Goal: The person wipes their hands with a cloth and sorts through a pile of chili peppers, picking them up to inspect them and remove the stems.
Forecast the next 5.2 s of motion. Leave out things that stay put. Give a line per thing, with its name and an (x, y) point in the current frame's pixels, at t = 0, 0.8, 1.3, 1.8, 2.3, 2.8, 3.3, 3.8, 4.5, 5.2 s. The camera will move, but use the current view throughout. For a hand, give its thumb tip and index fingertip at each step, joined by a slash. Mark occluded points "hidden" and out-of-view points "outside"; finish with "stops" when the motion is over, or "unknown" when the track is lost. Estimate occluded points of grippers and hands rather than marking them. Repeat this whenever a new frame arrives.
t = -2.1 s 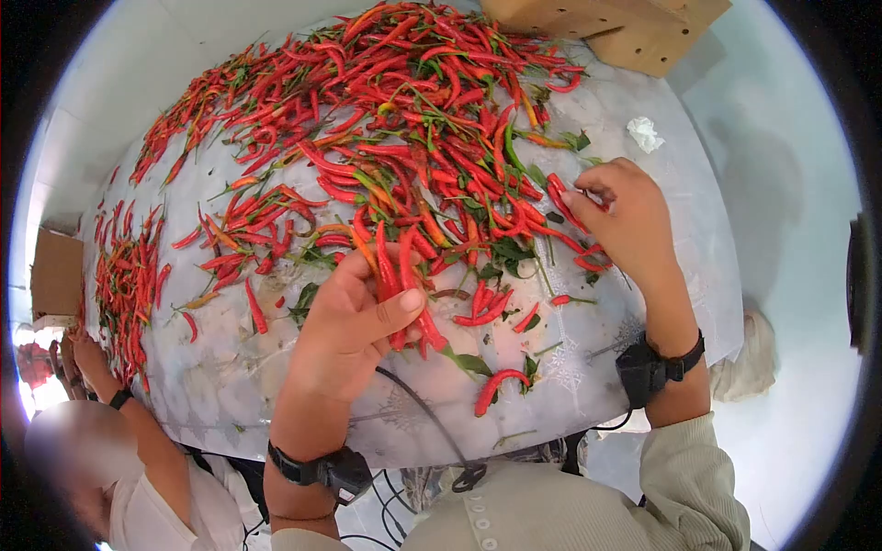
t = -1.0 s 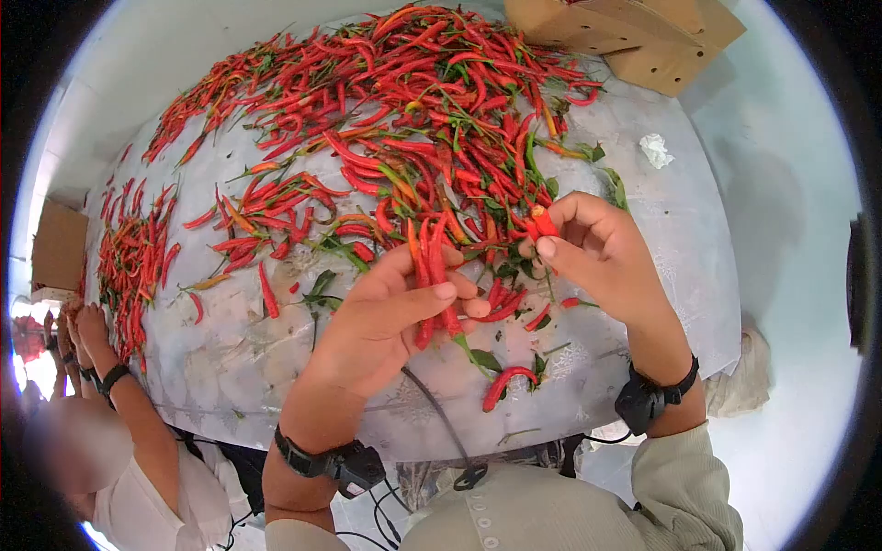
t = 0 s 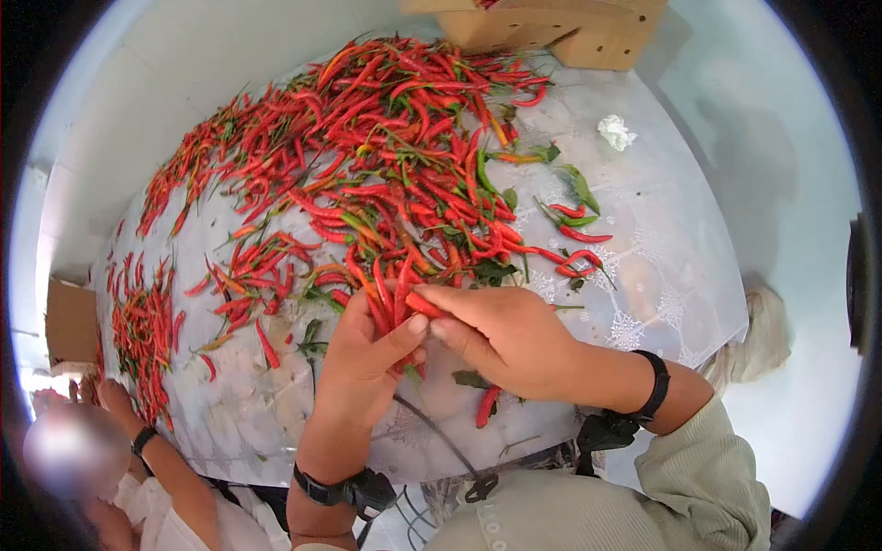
bunch of red chili peppers: (393, 303) (374, 321) (399, 330) (405, 344) (393, 332) (395, 329) (392, 327) (389, 325) (260, 311) hidden
pair of red and green chilies: (572, 215) (575, 218) (566, 217) (495, 273) (402, 343) (398, 340) (399, 337) hidden hidden hidden
thin red chili pepper: (586, 256) (586, 256) (586, 256) (586, 256) (586, 256) (547, 246) (553, 242) hidden hidden hidden
left hand: (422, 314)/(408, 284) (357, 299)/(390, 278) (375, 301)/(421, 287) (399, 299)/(442, 293) (388, 315)/(409, 285) (379, 311)/(411, 279) (382, 318)/(409, 280) (411, 313)/(419, 278) (222, 285)/(237, 273) (270, 273)/(281, 261)
right hand: (439, 339)/(422, 283) (579, 238)/(585, 216) (563, 232)/(569, 210) (451, 386)/(426, 368) (598, 245)/(596, 221) (568, 255)/(565, 240) (565, 253)/(569, 242) (431, 344)/(423, 310) (496, 265)/(489, 248) (578, 211)/(593, 205)

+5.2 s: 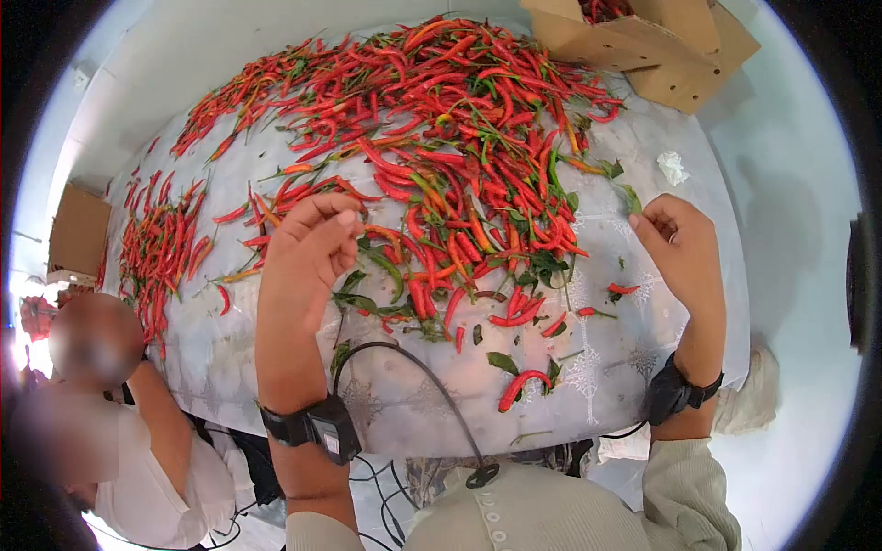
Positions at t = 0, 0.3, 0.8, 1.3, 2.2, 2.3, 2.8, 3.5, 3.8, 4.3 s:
long red chili with green stem: hidden hidden hidden hidden hidden hidden hidden hidden (459, 253) (478, 253)
left hand: (335, 211)/(347, 203) (416, 256)/(412, 236) (403, 249)/(378, 207) (473, 302)/(470, 253) (444, 281)/(441, 245) (451, 284)/(452, 240) (445, 270)/(436, 262) (427, 243)/(332, 150) (415, 238)/(332, 150) (413, 253)/(413, 224)
right hand: (636, 229)/(649, 227) (630, 301)/(637, 272) (587, 257)/(586, 225) (571, 262)/(567, 232) (551, 258)/(552, 236) (530, 278)/(526, 251) (568, 261)/(567, 249) (561, 257)/(547, 217) (506, 304)/(492, 255) (547, 264)/(548, 254)

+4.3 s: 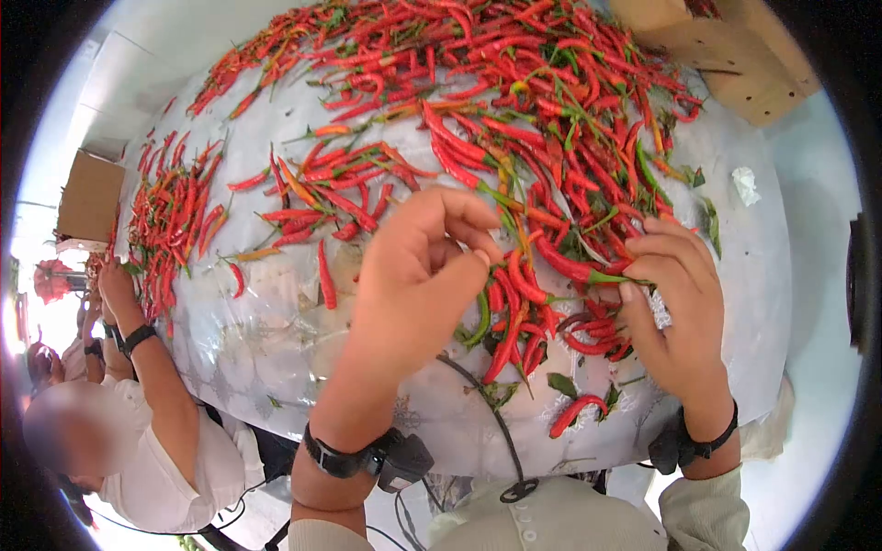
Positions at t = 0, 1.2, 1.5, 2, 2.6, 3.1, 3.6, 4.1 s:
long red chili with green stem: (562, 263) (536, 246) (499, 235) hidden hidden hidden hidden hidden
red chili with orange tip: hidden hidden hidden (527, 289) (605, 266) (607, 276) (577, 283) (504, 252)
slender red chili pepper: hidden hidden hidden hidden hidden (558, 282) (595, 246) (470, 241)
left hand: (488, 259)/(493, 220) (553, 272)/(555, 258) (503, 252)/(516, 245) (328, 185)/(403, 154) (497, 318)/(517, 289) (538, 305)/(541, 279) (576, 317)/(572, 263) (495, 268)/(503, 235)
right hand: (638, 287)/(643, 278) (629, 327)/(646, 314) (637, 310)/(650, 285) (594, 318)/(586, 298) (628, 297)/(632, 275) (631, 313)/(641, 294) (608, 341)/(618, 330) (647, 302)/(654, 275)

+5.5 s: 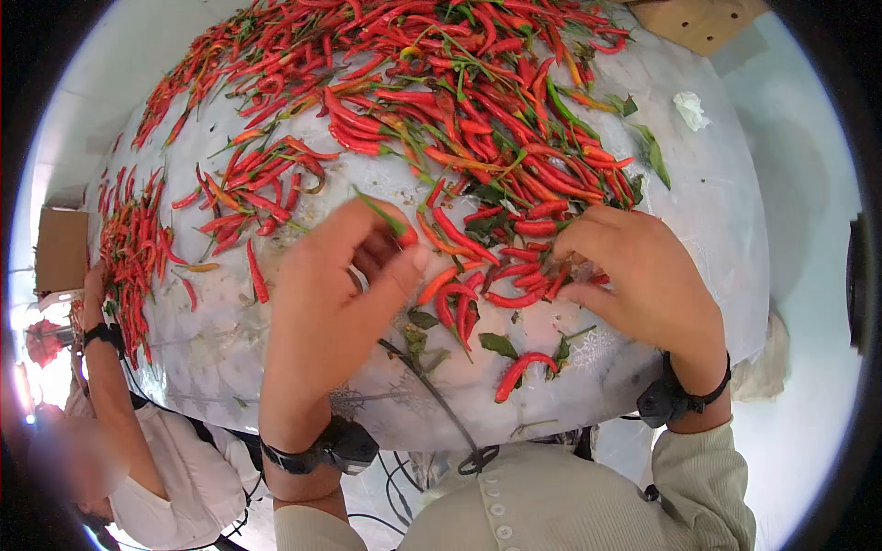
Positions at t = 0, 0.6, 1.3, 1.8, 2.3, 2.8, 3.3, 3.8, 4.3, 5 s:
curved red chili pepper: (518, 366) (517, 367) (520, 261) (534, 243) (531, 260) hidden hidden hidden hidden hidden
short red chili with green stem: (400, 227) (394, 217) (419, 234) (439, 245) (380, 187) (347, 183) stops
small handful of red chilies: hidden hidden hidden hidden hidden (515, 296) (526, 297) (538, 307) (555, 286) hidden
left hand: (417, 257)/(403, 248) (408, 235)/(403, 210) (398, 232)/(416, 198) (437, 275)/(439, 219) (370, 214)/(363, 173) (367, 210)/(365, 165) (364, 205)/(369, 167) (375, 219)/(384, 182) (369, 213)/(385, 189) (373, 220)/(392, 199)
right hand: (578, 293)/(576, 260) (542, 370)/(535, 347) (546, 274)/(551, 251) (543, 271)/(534, 247) (563, 270)/(560, 247) (529, 316)/(512, 258) (545, 321)/(526, 292) (547, 320)/(537, 300) (549, 310)/(542, 289) unknown

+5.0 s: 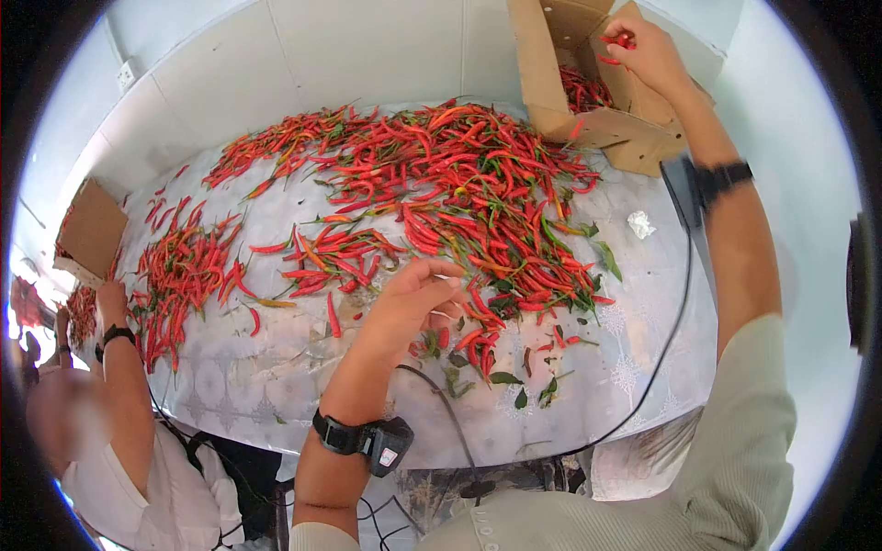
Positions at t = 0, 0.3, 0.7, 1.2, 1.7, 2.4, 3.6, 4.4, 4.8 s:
orange chili pepper: (469, 339) (469, 339) (469, 339) (480, 337) (480, 325) (488, 299) hidden (514, 336) (514, 336)
green chili stem: hidden hidden hidden hidden hidden hidden (440, 260) (450, 275) (437, 268)
left hand: (451, 281)/(458, 274) (443, 276)/(450, 270) (478, 318)/(470, 304) (474, 346)/(471, 330) (459, 329)/(455, 319) (476, 312)/(473, 301) (438, 271)/(444, 264) (448, 277)/(450, 273) (437, 272)/(439, 266)
right hand: (610, 52)/(610, 40) (605, 121)/(607, 105) (567, 308)/(576, 299) (536, 333)/(533, 323) (516, 353)/(517, 342) (507, 345)/(510, 333) (508, 317)/(508, 304) (548, 300)/(549, 291) (552, 313)/(555, 303)

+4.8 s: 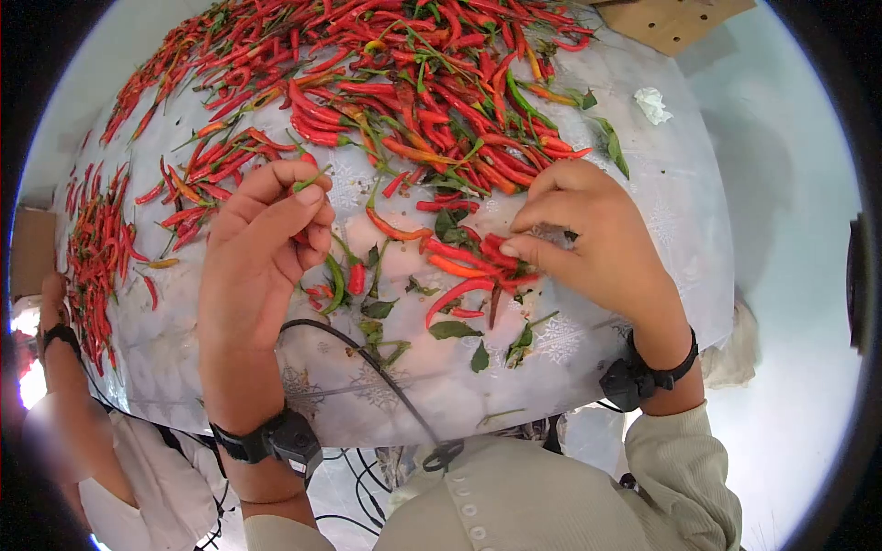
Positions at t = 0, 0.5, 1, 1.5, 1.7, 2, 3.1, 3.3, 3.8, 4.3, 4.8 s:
green chili stem: (309, 180) (332, 186) (334, 187) (336, 188) (336, 187) (337, 188) (299, 187) (297, 188) (309, 187) (320, 186) (342, 192)
handful of red and orange chilies: (471, 259) (493, 269) (493, 269) (493, 269) (493, 269) (493, 269) (506, 249) (533, 210) hidden hidden hidden
left hand: (306, 190)/(315, 175) (326, 194)/(336, 183) unknown
right hand: (527, 234)/(532, 217) (488, 295)/(494, 233) (526, 307)/(508, 236) (579, 280)/(567, 252) (576, 271)/(568, 255) (525, 290)/(511, 229) (521, 272)/(500, 240) (552, 239)/(532, 200) unknown

